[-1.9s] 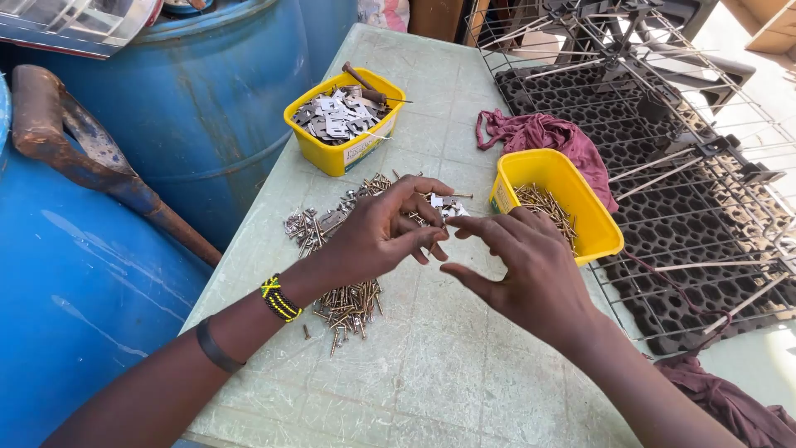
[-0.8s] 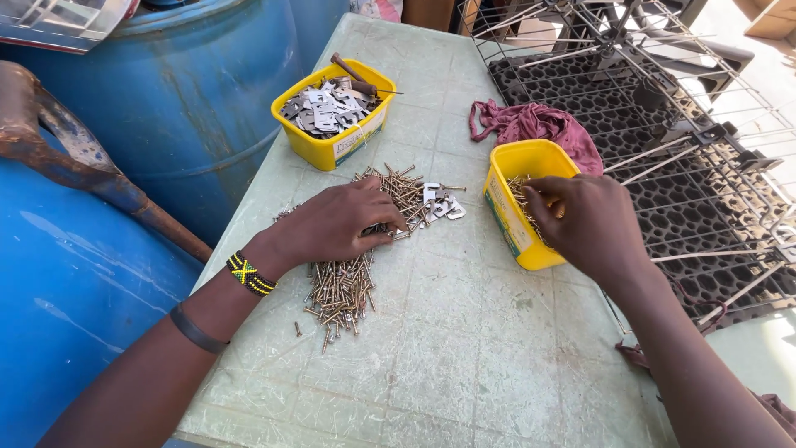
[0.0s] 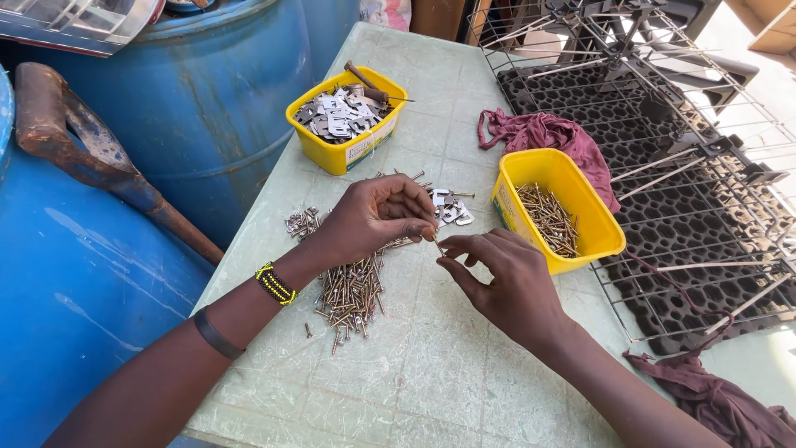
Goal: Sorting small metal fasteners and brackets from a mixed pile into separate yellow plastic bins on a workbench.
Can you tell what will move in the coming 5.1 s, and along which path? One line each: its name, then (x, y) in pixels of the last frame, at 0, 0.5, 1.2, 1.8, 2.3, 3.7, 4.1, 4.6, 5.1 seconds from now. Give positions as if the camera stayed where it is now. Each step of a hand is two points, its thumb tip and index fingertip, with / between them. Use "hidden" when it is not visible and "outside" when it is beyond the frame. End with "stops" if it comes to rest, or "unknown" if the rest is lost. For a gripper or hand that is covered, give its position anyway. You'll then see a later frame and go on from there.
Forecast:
long brass screw: (438, 245) (525, 173) hidden hidden hidden hidden hidden hidden hidden
flat silver bracket: hidden hidden hidden hidden hidden hidden hidden (434, 258) (420, 193)
left hand: (431, 230)/(433, 208) (412, 231)/(414, 229) (407, 257)/(393, 241) (410, 244)/(394, 240) (445, 240)/(442, 245) (393, 215)/(392, 212) (388, 214)/(390, 218) (437, 253)/(438, 251) (418, 211)/(420, 185)
right hand: (447, 259)/(443, 244) (533, 184)/(537, 184) (474, 247)/(476, 248) (434, 283)/(433, 280) (437, 275)/(447, 228) (430, 293)/(423, 293) (424, 295)/(413, 293) (444, 263)/(446, 257) (456, 242)/(445, 243)

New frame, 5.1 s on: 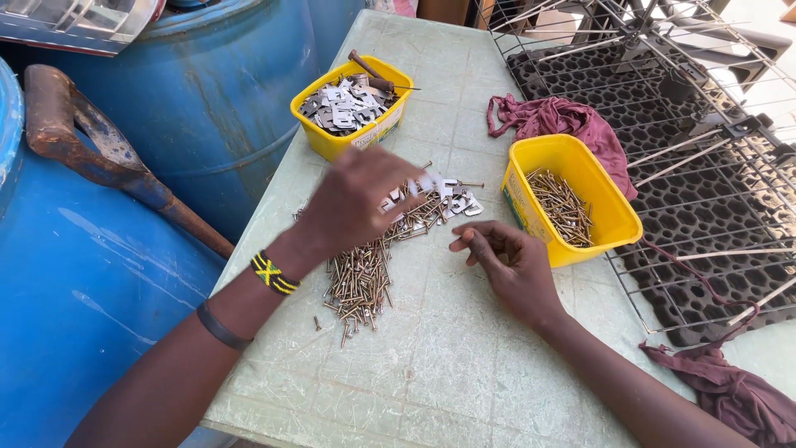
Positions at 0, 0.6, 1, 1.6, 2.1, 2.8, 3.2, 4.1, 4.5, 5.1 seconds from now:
long brass screw: hidden hidden hidden hidden hidden hidden hidden (423, 239) (451, 248) hidden
left hand: (424, 200)/(426, 174) (347, 110)/(342, 108) (351, 115)/(346, 105) (413, 224)/(408, 214) (425, 236)/(416, 233) (444, 229)/(447, 215) (410, 231)/(401, 217) (438, 228)/(429, 223) (452, 234)/(442, 201) (411, 227)/(411, 222)
right hand: (464, 232)/(453, 233) (441, 259)/(435, 260) (442, 258)/(435, 262) (441, 257)/(434, 261) (447, 255)/(440, 253) (465, 238)/(465, 228) (559, 162)/(569, 148) (488, 229)/(476, 216) (455, 263)/(448, 218) (560, 179)/(571, 122)

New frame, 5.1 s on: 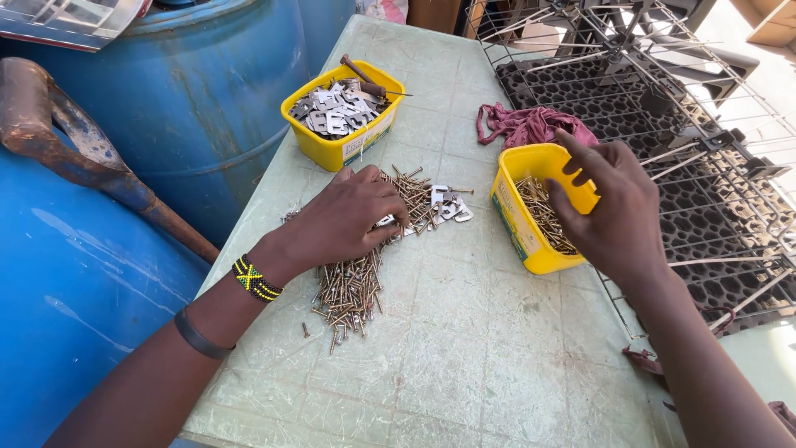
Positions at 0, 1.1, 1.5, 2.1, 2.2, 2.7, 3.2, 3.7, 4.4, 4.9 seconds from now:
long brass screw: hidden (429, 236) (444, 251) hidden hidden hidden hidden hidden hidden hidden
long brass screw: hidden (426, 267) (426, 267) (418, 287) (419, 285) (436, 254) (464, 235) hidden hidden hidden
left hand: (401, 233)/(402, 228) (424, 234)/(421, 235) (444, 241)/(447, 225) (417, 285)/(409, 282) (420, 282)/(412, 280) (431, 249)/(434, 237) (386, 183)/(386, 174) (394, 236)/(381, 203) (447, 274)/(459, 201) (394, 217)/(377, 200)
right hand: (548, 187)/(558, 133) (437, 271)/(435, 244) (444, 259)/(450, 237) (549, 175)/(549, 174) (561, 171)/(565, 162) (446, 263)/(444, 237) (468, 247)/(456, 208) (556, 192)/(563, 156) (457, 262)/(442, 230) (461, 252)/(452, 244)

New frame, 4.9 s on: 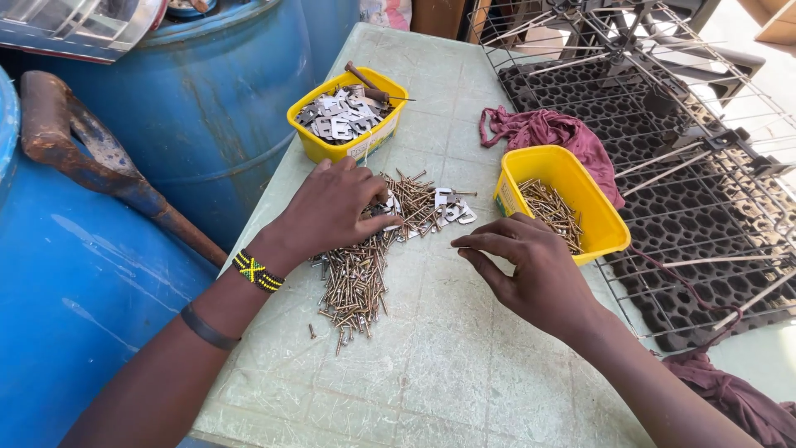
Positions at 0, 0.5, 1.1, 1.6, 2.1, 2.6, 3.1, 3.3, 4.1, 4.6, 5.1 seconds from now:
tarnished flat metal bracket: (458, 246) (461, 246) (438, 252) (450, 238) (450, 237) (448, 243) (449, 241) (444, 244) (437, 246) stops
flat grey metal bracket: hidden hidden hidden hidden hidden (455, 234) (422, 176) hidden hidden hidden hidden
left hand: (398, 219)/(381, 203) (385, 201)/(381, 203) (441, 231)/(447, 237) (399, 239)/(388, 219) (411, 185)/(414, 182) (443, 231)/(456, 222) (414, 190)/(421, 183) (351, 140)/(358, 134) (355, 146)/(356, 134) (359, 154)/(351, 124) (376, 158)/(368, 125)
right hand: (464, 253)/(455, 245) (466, 251)/(458, 243) (447, 264)/(444, 253) (451, 257)/(454, 257) (455, 254)/(455, 254) (452, 251)/(451, 252) (449, 258)/(449, 265) (446, 259)/(444, 263) (440, 259)/(438, 262) stops

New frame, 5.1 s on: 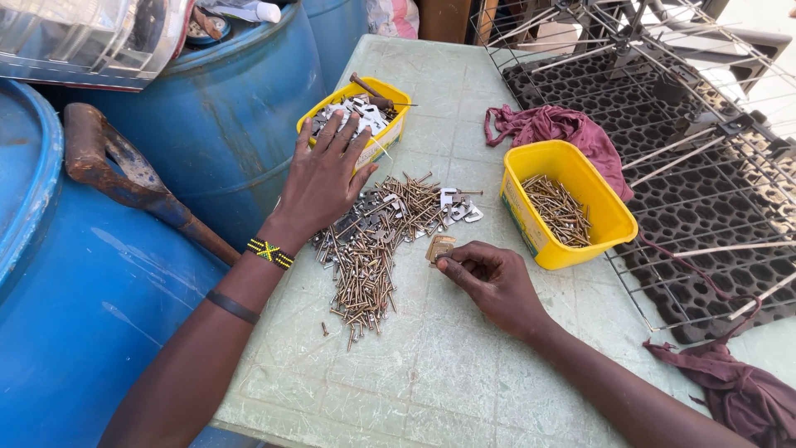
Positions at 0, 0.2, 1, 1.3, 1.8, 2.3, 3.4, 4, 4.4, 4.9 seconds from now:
tarnished flat metal bracket: (440, 248) (445, 243) (450, 240) (442, 246) (439, 248) (442, 243) (456, 235) (451, 237) stops
left hand: (378, 164)/(370, 133) (414, 198)/(412, 179) (397, 167)/(401, 167) (380, 108)/(383, 105) (398, 124)/(393, 117) (404, 157)/(412, 153) (419, 194)/(421, 172) (364, 97)/(374, 102) (392, 150)/(396, 152) (369, 186)/(375, 184)
right hand: (440, 262)/(441, 265) (447, 257)/(444, 263) (452, 252)/(451, 261) (444, 259)/(443, 262) (443, 262)/(439, 262) (446, 256)/(443, 258) (454, 244)/(456, 250) (447, 247)/(450, 255) stops

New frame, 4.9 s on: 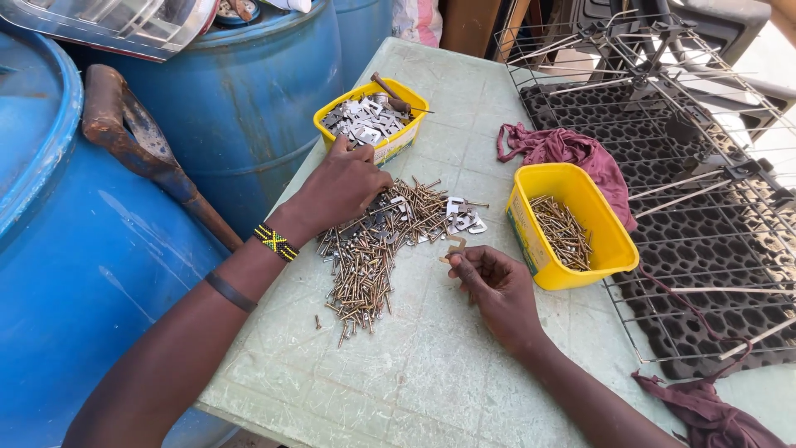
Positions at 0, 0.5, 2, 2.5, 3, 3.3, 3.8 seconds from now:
left hand: (379, 187)/(385, 186) (412, 188)/(404, 184) (421, 203)/(432, 161) (424, 223)/(438, 203) (415, 182)/(419, 160) (433, 222)/(440, 197) (438, 222)/(444, 219)

